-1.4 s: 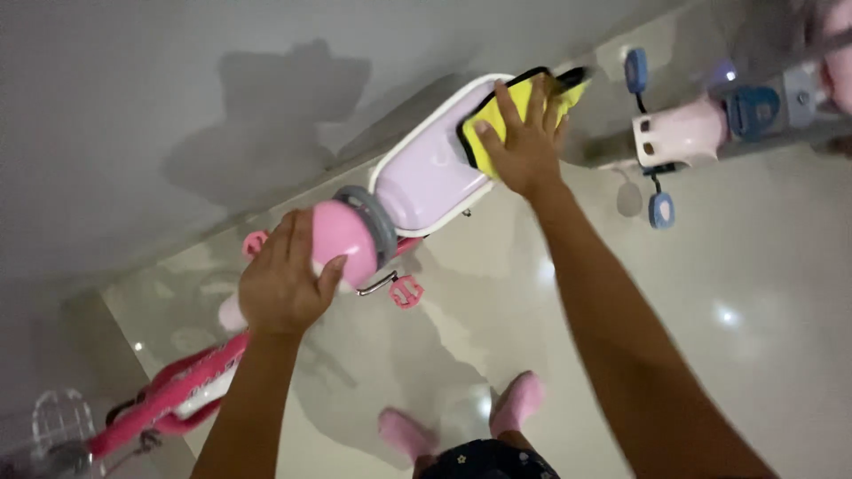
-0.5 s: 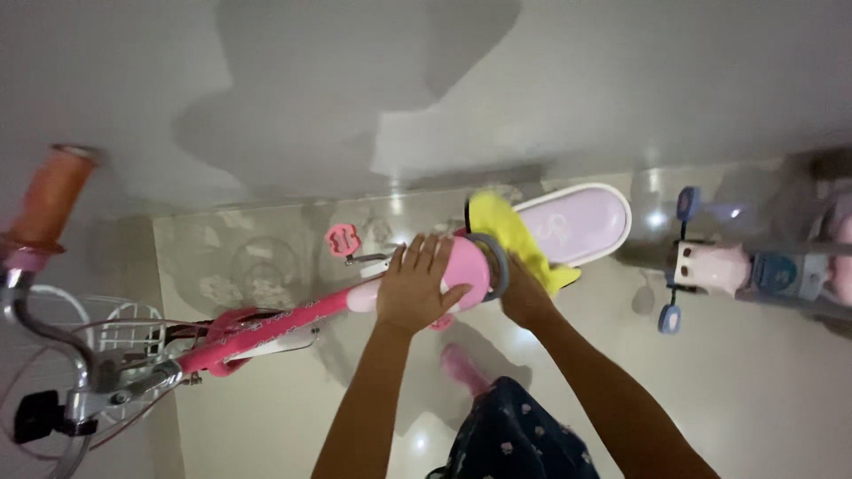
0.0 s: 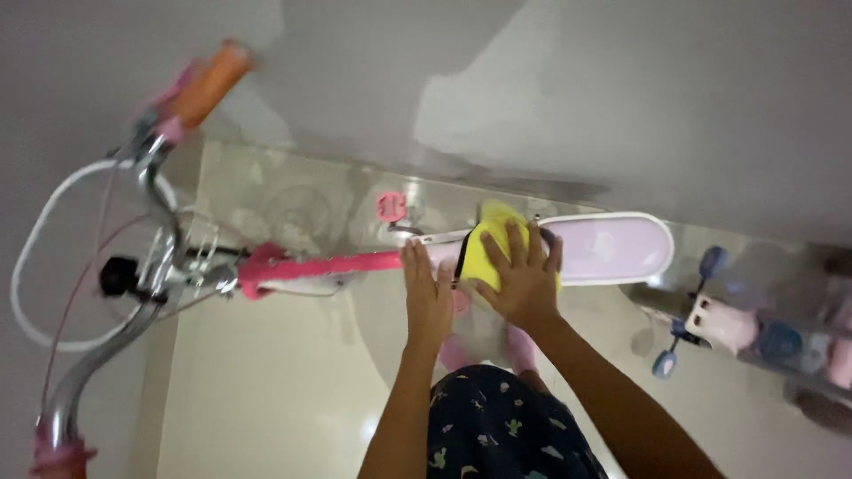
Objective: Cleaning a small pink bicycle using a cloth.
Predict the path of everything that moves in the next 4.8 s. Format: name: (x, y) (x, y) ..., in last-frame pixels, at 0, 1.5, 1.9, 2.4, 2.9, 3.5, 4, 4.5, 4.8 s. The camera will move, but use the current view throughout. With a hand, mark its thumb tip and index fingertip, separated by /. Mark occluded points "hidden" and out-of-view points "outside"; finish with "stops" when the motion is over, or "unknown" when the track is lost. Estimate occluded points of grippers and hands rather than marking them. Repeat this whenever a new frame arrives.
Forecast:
yellow cloth with black edging: (499, 249) (213, 258) (102, 270) (83, 254) (24, 214) (36, 312) (77, 283) (183, 195) (121, 225)
small pink bicycle: (346, 265) (268, 319) (171, 343) (124, 357) (184, 316) (206, 261) (172, 248) (229, 231) (222, 236)
left hand: (438, 265)/(410, 241) (162, 359)/(75, 359) (61, 365)/(57, 348) (48, 372)/(41, 361) (109, 363)/(150, 347) (115, 345)/(115, 322) (85, 324)/(99, 301) (140, 317)/(143, 285) (131, 308)/(132, 274)
right hand: (471, 281)/(482, 236) (191, 230)/(232, 218) (101, 289)/(96, 264) (86, 280)/(104, 258) outside/(40, 189) (54, 347)/(42, 336) (88, 322)/(71, 300) (151, 196)/(177, 193) (130, 245)/(119, 225)

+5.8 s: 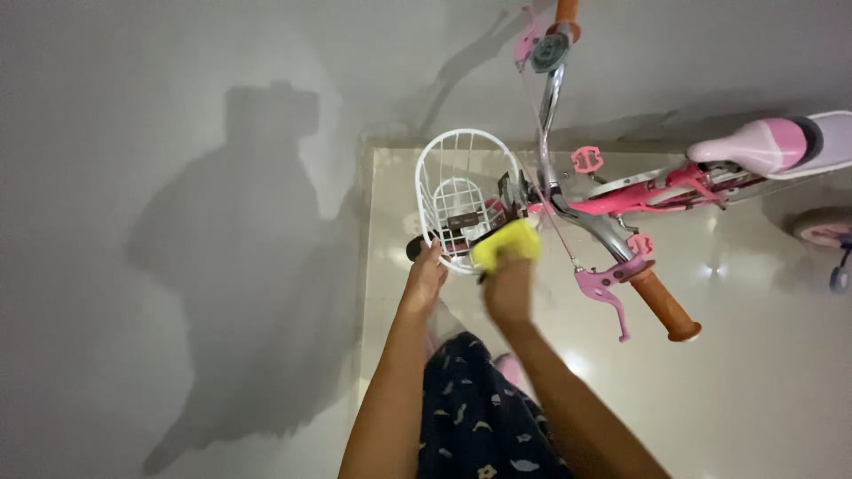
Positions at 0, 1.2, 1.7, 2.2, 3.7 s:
yellow cloth with black edging: (507, 245) (454, 270) (521, 229) (465, 273) (539, 264)
small pink bicycle: (619, 201) (612, 198) (609, 191) (617, 190) (605, 190)
left hand: (435, 240)/(423, 240) (437, 269)/(444, 269) (439, 257)/(441, 260) (441, 258)/(442, 262) (323, 476)/(319, 453)
right hand: (485, 274)/(496, 251) (451, 296)/(449, 281) (528, 257)/(523, 233) (456, 295)/(454, 277) (554, 313)/(524, 269)

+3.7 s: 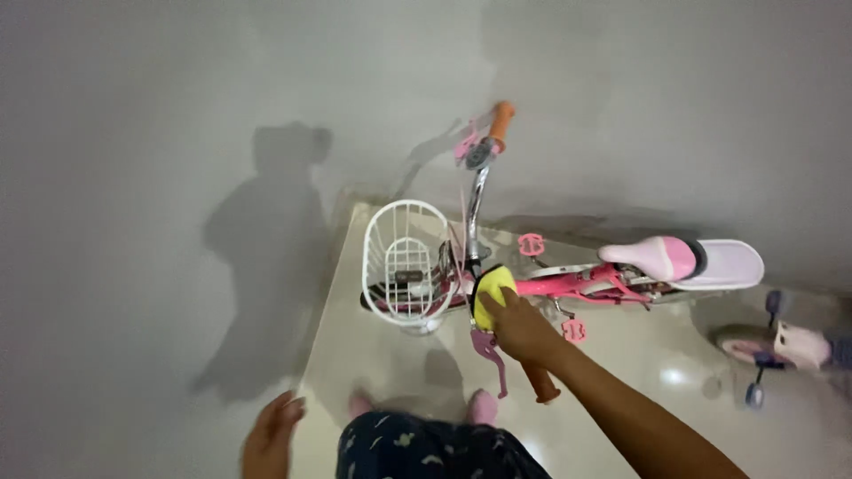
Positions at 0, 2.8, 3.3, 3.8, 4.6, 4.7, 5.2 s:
yellow cloth with black edging: (493, 294) (518, 212) (522, 212) (516, 218) (534, 248) (515, 227) (509, 233)
small pink bicycle: (552, 285) (552, 285) (552, 285) (552, 285) (565, 260) (575, 268) (567, 258)
right hand: (497, 333)/(481, 297) (515, 231)/(508, 236) (522, 230)/(512, 227) (517, 216)/(517, 230) (539, 259)/(527, 265) (521, 233)/(518, 246) (525, 255)/(513, 247)

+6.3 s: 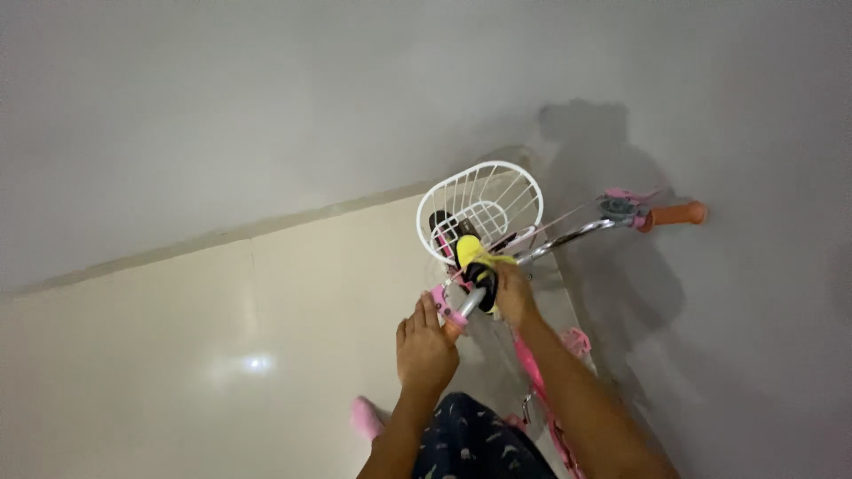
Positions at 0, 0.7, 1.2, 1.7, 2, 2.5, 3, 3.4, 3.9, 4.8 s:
yellow cloth with black edging: (479, 266) (489, 268) (489, 266) (484, 266) (465, 279) (466, 273) (462, 277) (466, 278) (524, 237) (503, 263)
small pink bicycle: (526, 357) (518, 355) (522, 342) (526, 326) (521, 328) (514, 324) (511, 336) (519, 340) (547, 331) (549, 337)
right hand: (483, 266)/(482, 267) (490, 255)/(485, 254) (490, 257)/(483, 255) (480, 265)/(475, 265) (465, 282)/(464, 272) (463, 283)/(460, 275) (456, 280)/(457, 271) (451, 296)/(448, 284) (529, 246)/(523, 233) (495, 283)/(485, 261)

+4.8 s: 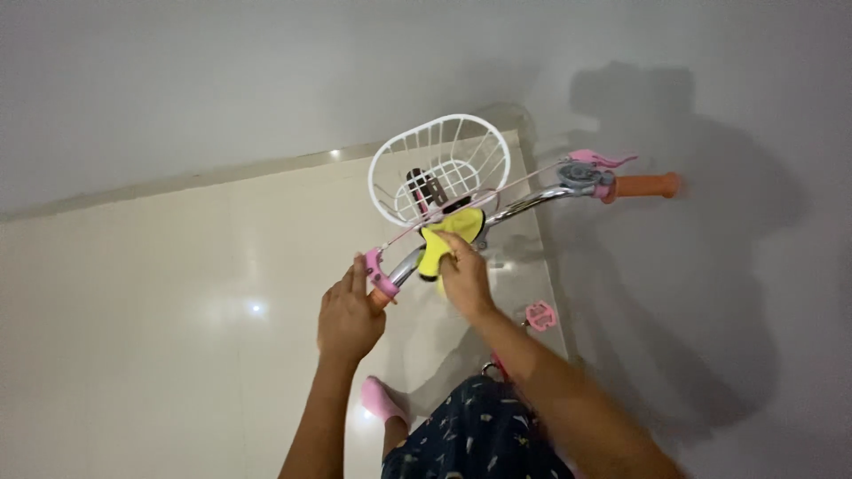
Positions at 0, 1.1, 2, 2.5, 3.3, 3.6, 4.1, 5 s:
yellow cloth with black edging: (449, 239) (421, 233) (433, 214) (480, 206) (438, 233) (414, 239) (525, 207) (497, 214)
small pink bicycle: (487, 326) (452, 347) (423, 347) (448, 328) (451, 317) (459, 317) (480, 315) (480, 298)
right hand: (439, 262)/(428, 236) (410, 242)/(418, 240) (420, 211)/(433, 219) (471, 214)/(481, 196) (442, 226)/(436, 225) (401, 256)/(404, 246) (544, 213)/(534, 207) (503, 195)/(499, 199)

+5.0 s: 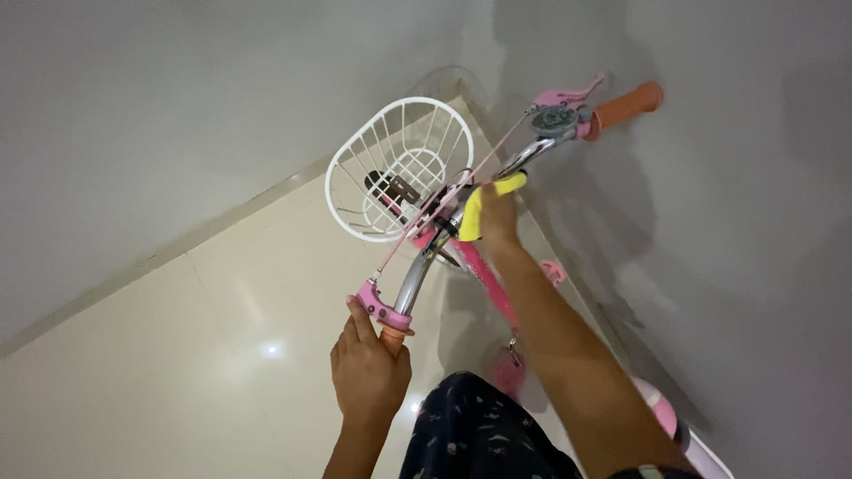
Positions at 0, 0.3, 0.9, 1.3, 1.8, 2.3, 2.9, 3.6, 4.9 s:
yellow cloth with black edging: (487, 202) (514, 162) (510, 153) (515, 189) (490, 212) (423, 252) (423, 243) (452, 231) (394, 281)
small pink bicycle: (499, 298) (498, 298) (490, 290) (499, 309) (505, 318) (469, 348) (475, 354) (477, 342) (475, 377)
left hand: (396, 350)/(351, 302) (397, 349)/(350, 300) (398, 344)/(350, 297) (400, 348)/(352, 300) (391, 347)/(349, 301) (413, 355)/(363, 313) (397, 337)/(354, 312) (395, 336)/(352, 309) (378, 344)/(345, 310)
right hand: (487, 181)/(484, 186) (498, 163)/(530, 144) (502, 150)/(507, 150) (511, 179)/(515, 171) (480, 226)/(484, 214) (415, 253)/(420, 238) (423, 232)/(429, 237) (436, 214)/(450, 210) (373, 316)/(384, 297)

